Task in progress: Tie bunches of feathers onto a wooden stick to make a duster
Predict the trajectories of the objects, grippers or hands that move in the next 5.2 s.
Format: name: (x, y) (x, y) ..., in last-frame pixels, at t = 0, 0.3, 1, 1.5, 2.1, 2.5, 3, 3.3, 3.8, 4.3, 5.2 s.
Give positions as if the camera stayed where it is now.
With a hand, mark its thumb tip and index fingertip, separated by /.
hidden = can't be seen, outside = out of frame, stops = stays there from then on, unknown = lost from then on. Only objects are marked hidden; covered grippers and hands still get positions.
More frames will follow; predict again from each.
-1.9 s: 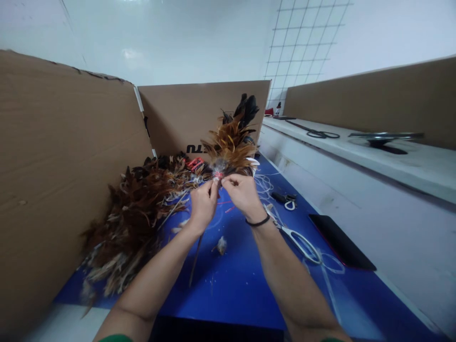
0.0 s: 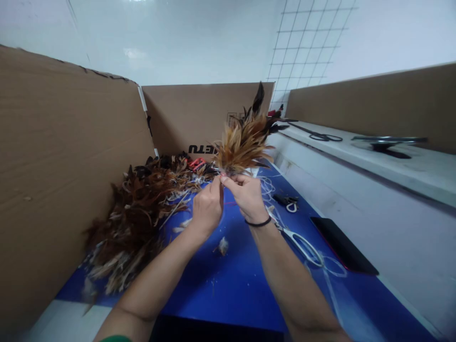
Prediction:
feather duster on wooden stick: (241, 144) (237, 140) (237, 145) (237, 141) (230, 143) (232, 143) (235, 140) (235, 142) (237, 145) (242, 144) (238, 142)
left hand: (221, 187)/(222, 179) (223, 181)/(227, 184) (217, 187)/(217, 183) (220, 183)/(225, 188) (220, 182)/(219, 196) (218, 184)/(220, 196) (221, 183)/(225, 189) (221, 181)/(224, 191) (219, 188)/(218, 192) (218, 188)/(217, 188) (221, 183)/(222, 194)

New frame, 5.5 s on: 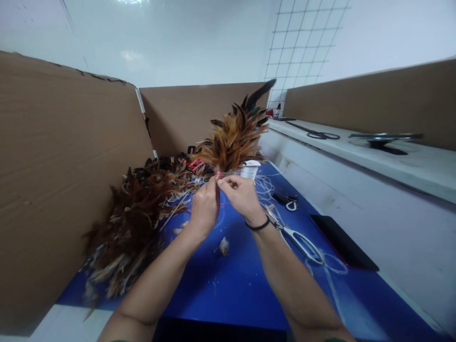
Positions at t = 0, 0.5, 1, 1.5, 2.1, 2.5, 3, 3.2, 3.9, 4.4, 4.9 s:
feather duster on wooden stick: (232, 143) (231, 136) (231, 139) (237, 142) (237, 144) (233, 144) (237, 140) (237, 137) (228, 131) (223, 131) (227, 131)
left hand: (218, 185)/(219, 183) (219, 181)/(224, 193) (218, 183)/(220, 196) (218, 187)/(218, 186) (218, 184)/(223, 180) (218, 183)/(219, 177) (219, 182)/(220, 175) (216, 180)/(220, 175) (220, 180)/(219, 178) (219, 180)/(217, 179) (221, 181)/(220, 177)

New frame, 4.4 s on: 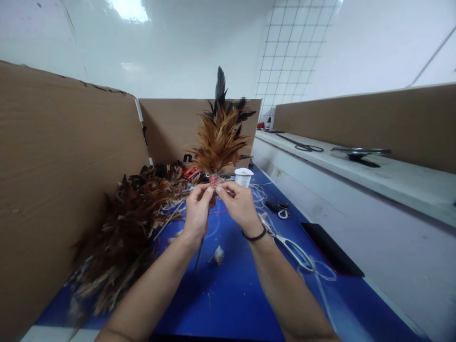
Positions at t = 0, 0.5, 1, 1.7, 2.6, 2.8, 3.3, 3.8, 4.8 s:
right hand: (218, 188)/(214, 191) (220, 188)/(215, 192) (218, 188)/(216, 192) (222, 189)/(219, 192) (220, 187)/(218, 191) (220, 188)/(218, 191) (217, 188)/(216, 191) (218, 189)/(216, 191) (226, 186)/(226, 189)

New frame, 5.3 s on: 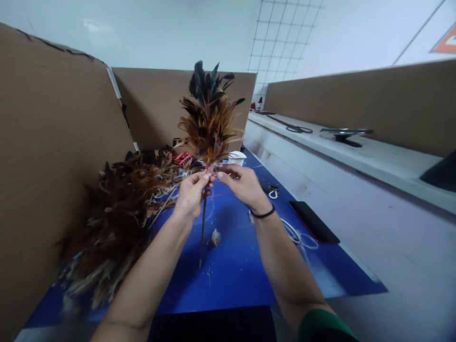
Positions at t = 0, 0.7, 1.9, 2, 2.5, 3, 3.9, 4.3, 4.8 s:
feather duster on wooden stick: (210, 126) (215, 127) (224, 124) (228, 126) (230, 124) (235, 124) (227, 125) (231, 123) (231, 124)

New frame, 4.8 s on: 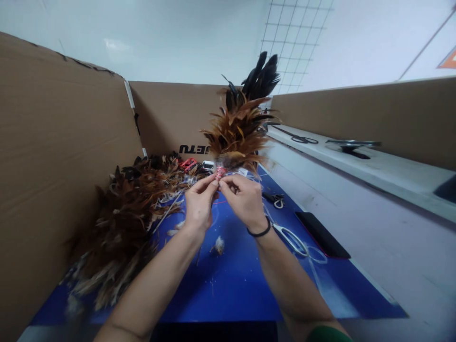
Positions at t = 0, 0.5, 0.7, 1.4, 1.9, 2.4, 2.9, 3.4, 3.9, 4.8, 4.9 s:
feather duster on wooden stick: (237, 133) (238, 132) (245, 132) (237, 131) (232, 131) (229, 129) (235, 131) (242, 137) (244, 144) (236, 148) (235, 149)
left hand: (221, 180)/(218, 174) (220, 180)/(216, 174) (223, 181)/(220, 176) (223, 181)/(219, 176) (220, 181)/(216, 174) (217, 179)/(214, 174) (221, 181)/(217, 176) (221, 181)/(218, 176) (220, 181)/(219, 179) (218, 179)/(209, 186) (218, 179)/(208, 184)
right hand: (224, 183)/(220, 187) (224, 178)/(224, 178) (229, 175)/(229, 176) (229, 177)/(229, 183) (226, 181)/(227, 186) (231, 178)/(233, 182) (234, 172)/(235, 178) (238, 169)/(241, 172) (239, 167)/(240, 166) (231, 171)/(230, 174) (230, 172)/(230, 175)

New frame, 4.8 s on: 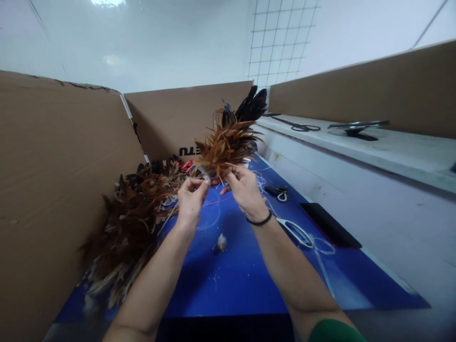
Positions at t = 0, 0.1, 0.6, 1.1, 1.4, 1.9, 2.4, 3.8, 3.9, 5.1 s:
feather duster on wooden stick: (224, 147) (223, 148) (221, 150) (215, 154) (208, 153) (205, 144) (203, 150) (212, 153) (213, 153) hidden
red binding string: (217, 201) (217, 201) (216, 201) (213, 202) (213, 201) (218, 199) (219, 190) (217, 186) stops
left hand: (210, 179)/(204, 186) (210, 179)/(203, 184) (210, 179)/(210, 186) (208, 183)/(205, 193) (203, 180)/(200, 189) (199, 174)/(196, 182) (200, 176)/(197, 184) (209, 178)/(204, 188) (209, 178)/(203, 188) unknown
right hand: (221, 170)/(222, 173) (220, 171)/(222, 174) (218, 172)/(222, 175) (213, 176)/(217, 179) (226, 170)/(231, 171) (240, 191)/(236, 189) (230, 194)/(228, 196) (224, 182)/(227, 184) (224, 181)/(227, 184) (235, 181)/(240, 187)

